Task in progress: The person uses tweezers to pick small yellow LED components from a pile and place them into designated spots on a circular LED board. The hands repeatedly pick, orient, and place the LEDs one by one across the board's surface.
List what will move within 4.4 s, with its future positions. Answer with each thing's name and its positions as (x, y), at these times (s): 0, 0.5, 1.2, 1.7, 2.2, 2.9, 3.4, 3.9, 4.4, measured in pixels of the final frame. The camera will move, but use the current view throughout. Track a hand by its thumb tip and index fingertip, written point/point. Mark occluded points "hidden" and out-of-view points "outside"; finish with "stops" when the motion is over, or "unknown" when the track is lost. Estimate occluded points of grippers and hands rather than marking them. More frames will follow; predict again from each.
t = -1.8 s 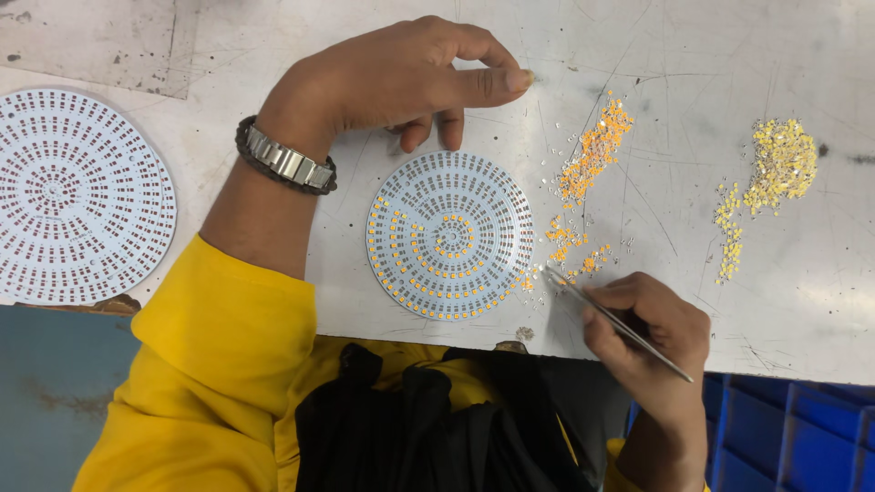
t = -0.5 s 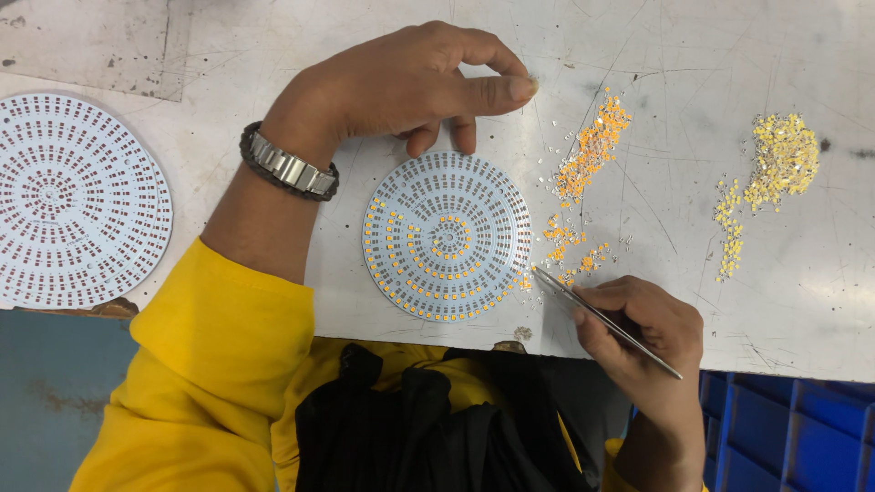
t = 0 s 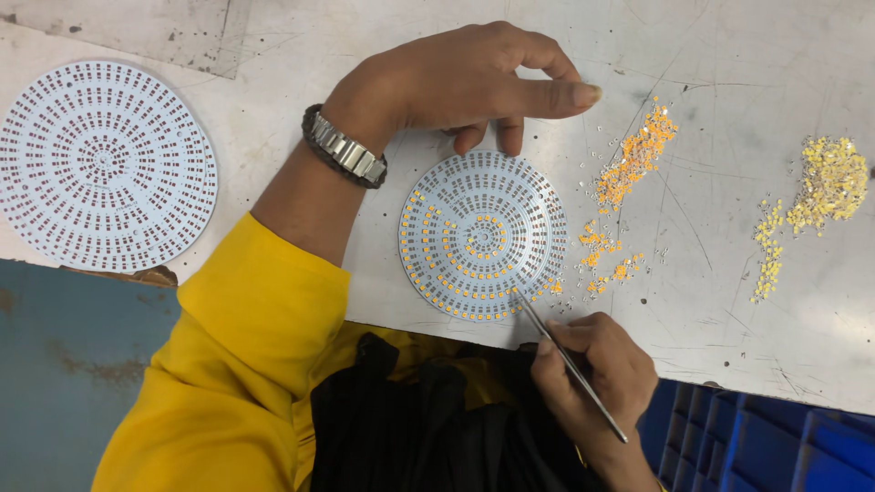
metal tweezers: (570, 365) (593, 365) (639, 337) (636, 337) (589, 348) (634, 316) (640, 297) (631, 294) (626, 326)
left hand: (592, 104)/(567, 101) (589, 110)/(562, 109) (584, 113)/(567, 96) (586, 115)/(562, 105) (585, 114)/(563, 105) (581, 117)/(558, 102) (575, 120)/(554, 101) (574, 122)/(555, 99) (588, 115)/(564, 109)
right hand: (544, 338)/(559, 335) (561, 335)/(575, 337) (611, 313)/(625, 303) (612, 313)/(621, 305) (557, 324)/(569, 317) (609, 293)/(615, 289) (619, 278)/(621, 269) (608, 273)/(618, 265) (590, 303)/(597, 291)

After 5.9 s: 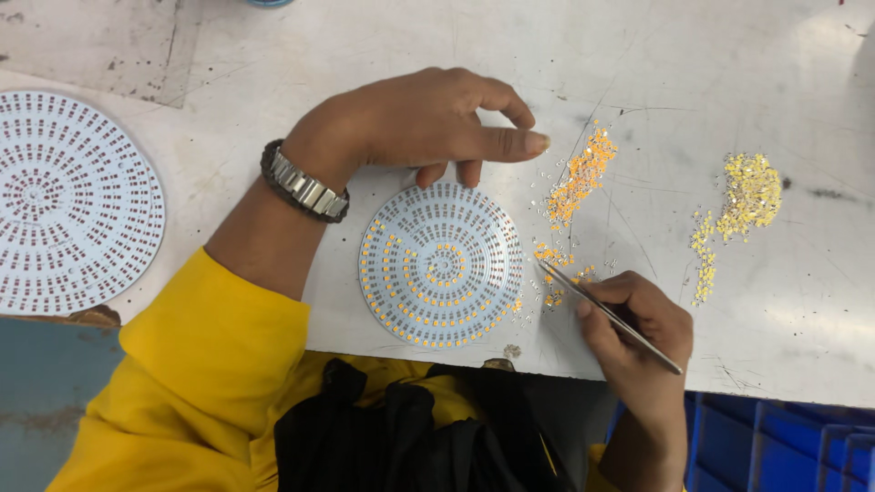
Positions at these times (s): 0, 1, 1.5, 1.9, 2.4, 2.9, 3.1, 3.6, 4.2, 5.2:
metal tweezers: (610, 316) (608, 300) (604, 300) (557, 344) (548, 341) (622, 341) (617, 338) (621, 448) (587, 386) (587, 199)
round LED board partly filled with yellow LEDs: (440, 265) (440, 265) (440, 265) (440, 265) (440, 265) (440, 265) (440, 265) (440, 265) (409, 293) (378, 258)
left hand: (540, 152)/(519, 132) (535, 160)/(517, 134) (537, 161)/(519, 135) (543, 155)/(521, 144) (544, 153)/(519, 147) (547, 152)/(525, 144) (542, 157)/(521, 143) (454, 155)/(446, 139) (300, 245)/(331, 189) (275, 377)/(284, 289)
right hand: (580, 299)/(586, 294) (580, 284)/(587, 273) (581, 283)/(586, 273) (526, 330)/(535, 319) (520, 329)/(531, 316) (595, 315)/(602, 318) (597, 313)/(603, 316) (633, 441)/(615, 461) (601, 377)/(586, 402) (611, 198)/(604, 218)

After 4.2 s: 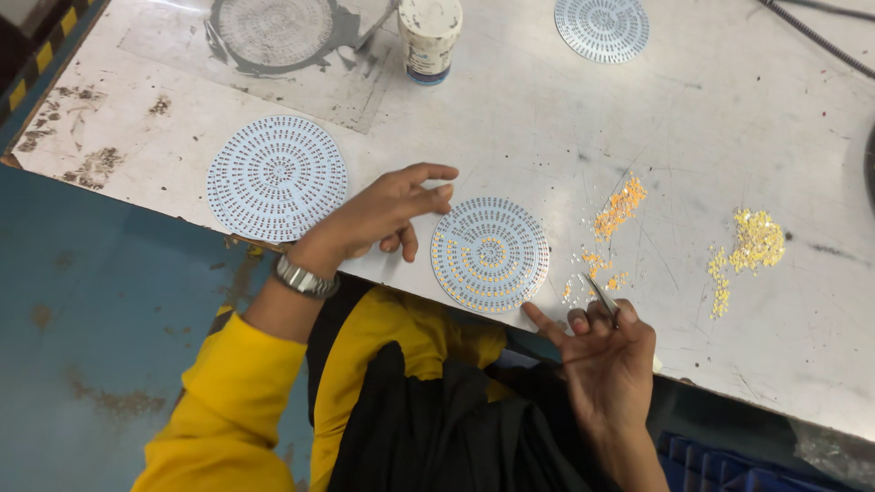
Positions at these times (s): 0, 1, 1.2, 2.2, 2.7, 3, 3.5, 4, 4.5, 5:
metal tweezers: (615, 313) (619, 191) (695, 226) (708, 326) (706, 327) (703, 330) (697, 329) (615, 316) (602, 312) (606, 313)
round LED board partly filled with yellow LEDs: (489, 254) (479, 214) (481, 227) stops
left hand: (446, 188)/(453, 175) (415, 266)/(413, 233) (488, 364)/(512, 362) (561, 370)/(585, 355) (552, 373)/(557, 364) (559, 367)/(566, 357) (558, 368)/(561, 355) (555, 351)/(555, 345) (542, 351)/(547, 346) (538, 358)/(546, 353)
right hand: (626, 307)/(614, 325) (635, 191)/(630, 202) (711, 237)/(692, 254) (701, 322)/(691, 328) (695, 325)/(688, 330) (693, 326)/(686, 327) (687, 321)/(683, 320) (603, 303)/(601, 303) stops

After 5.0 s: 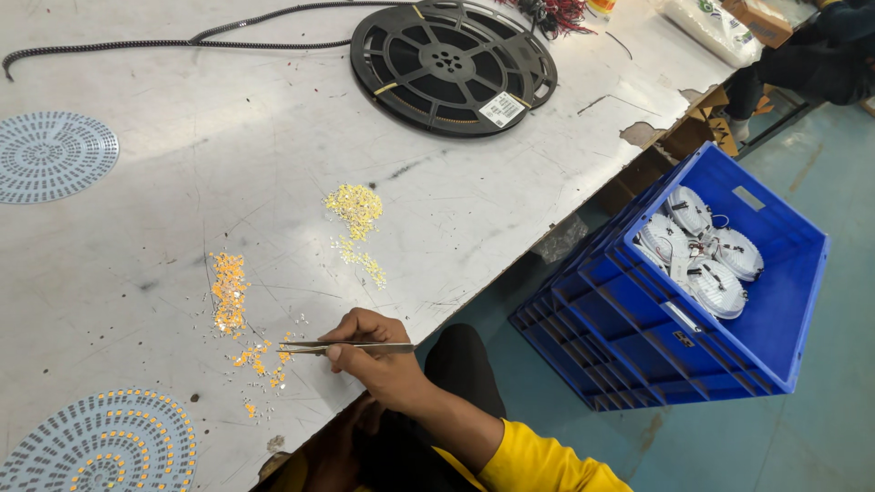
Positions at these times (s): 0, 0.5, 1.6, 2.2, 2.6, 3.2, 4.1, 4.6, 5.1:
metal tweezers: (347, 347) (353, 347) (410, 322) (397, 331) (377, 346) (381, 341) (321, 448) (316, 456) (327, 442)
round LED board partly filled with yellow LEDs: (98, 462) (98, 462) (125, 461) (152, 444) stops
left hand: (372, 412)/(375, 400) (386, 405)/(380, 384) outside (52, 278)/(81, 301) (41, 298)/(99, 303) (49, 294)/(104, 298) (41, 355)/(72, 356) (40, 364)/(77, 365) outside/(32, 333)
right hand: (332, 349)/(333, 346) (338, 349)/(337, 348) (404, 320)/(395, 325) (371, 331)/(371, 330) (355, 344)/(359, 335) (360, 343)/(362, 334) (288, 444)/(296, 433) (289, 456)/(293, 442) (301, 447)/(307, 435)

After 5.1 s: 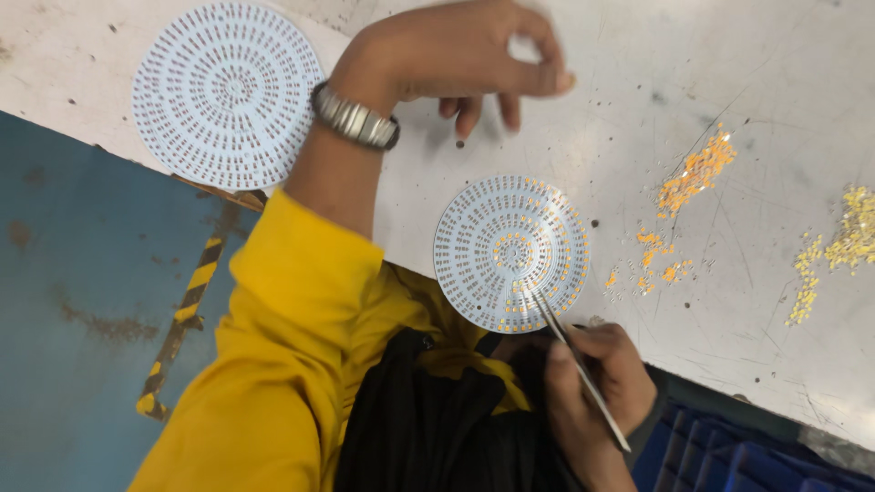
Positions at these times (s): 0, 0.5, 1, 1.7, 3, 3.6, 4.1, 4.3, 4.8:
metal tweezers: (580, 368) (663, 392) (632, 419) (683, 416) (671, 211) (725, 191) (732, 129) (768, 136) (653, 230)
bunch of orange LED chips: (658, 258) (658, 258) (658, 258) (658, 258) hidden (665, 169) (656, 153) (645, 139) (645, 139)
left hand: (581, 75)/(556, 70) outside/(174, 240) outside/(59, 403) outside/(84, 302) (360, 297)/(383, 280) (311, 270)/(339, 257) (277, 263)/(311, 258) (267, 271)/(300, 263) (267, 268)/(298, 265)
right hand: (560, 345)/(571, 343) (640, 360)/(644, 363) (615, 386)/(616, 390) (663, 390)/(665, 391) (641, 204)/(641, 209) (738, 178)/(691, 185) (722, 78)/(710, 56) (766, 68)/(740, 42) (644, 220)/(599, 221)

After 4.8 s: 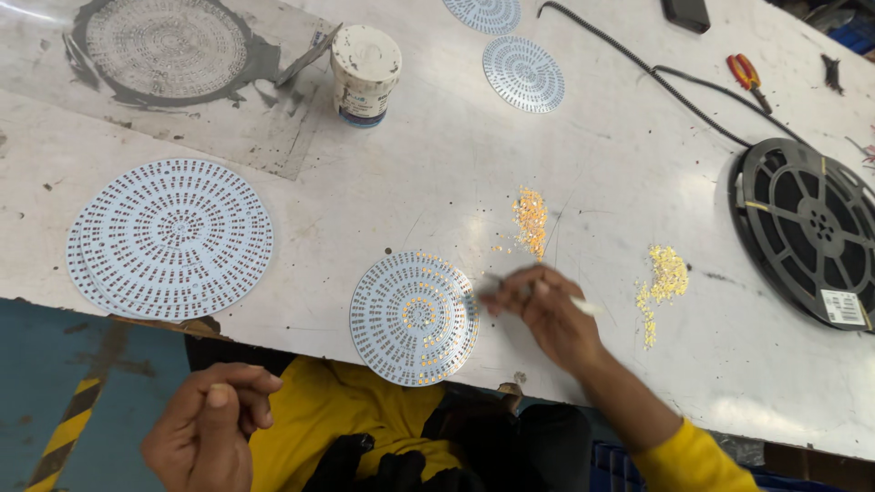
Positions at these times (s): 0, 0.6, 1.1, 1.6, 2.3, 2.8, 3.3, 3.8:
metal tweezers: (550, 292) (583, 242) (711, 346) (765, 309) (676, 401) (604, 410) (621, 392) (620, 390)
round LED board partly filled with yellow LEDs: (414, 317) (414, 317) (454, 314) (496, 309) stops
left hand: (218, 387)/(249, 379) (264, 421)/(252, 368) (353, 354)/(340, 293) (491, 192)/(484, 212) (523, 210)/(508, 212) (530, 215)/(512, 225) (535, 211)/(517, 229) (539, 214)/(514, 229)
right hand: (541, 286)/(511, 291) (578, 229)/(556, 212) (715, 330)/(716, 305) (760, 283)/(746, 269) (674, 385)/(652, 361) (586, 390)/(590, 380) (597, 367)/(601, 361) (600, 368)/(604, 362)

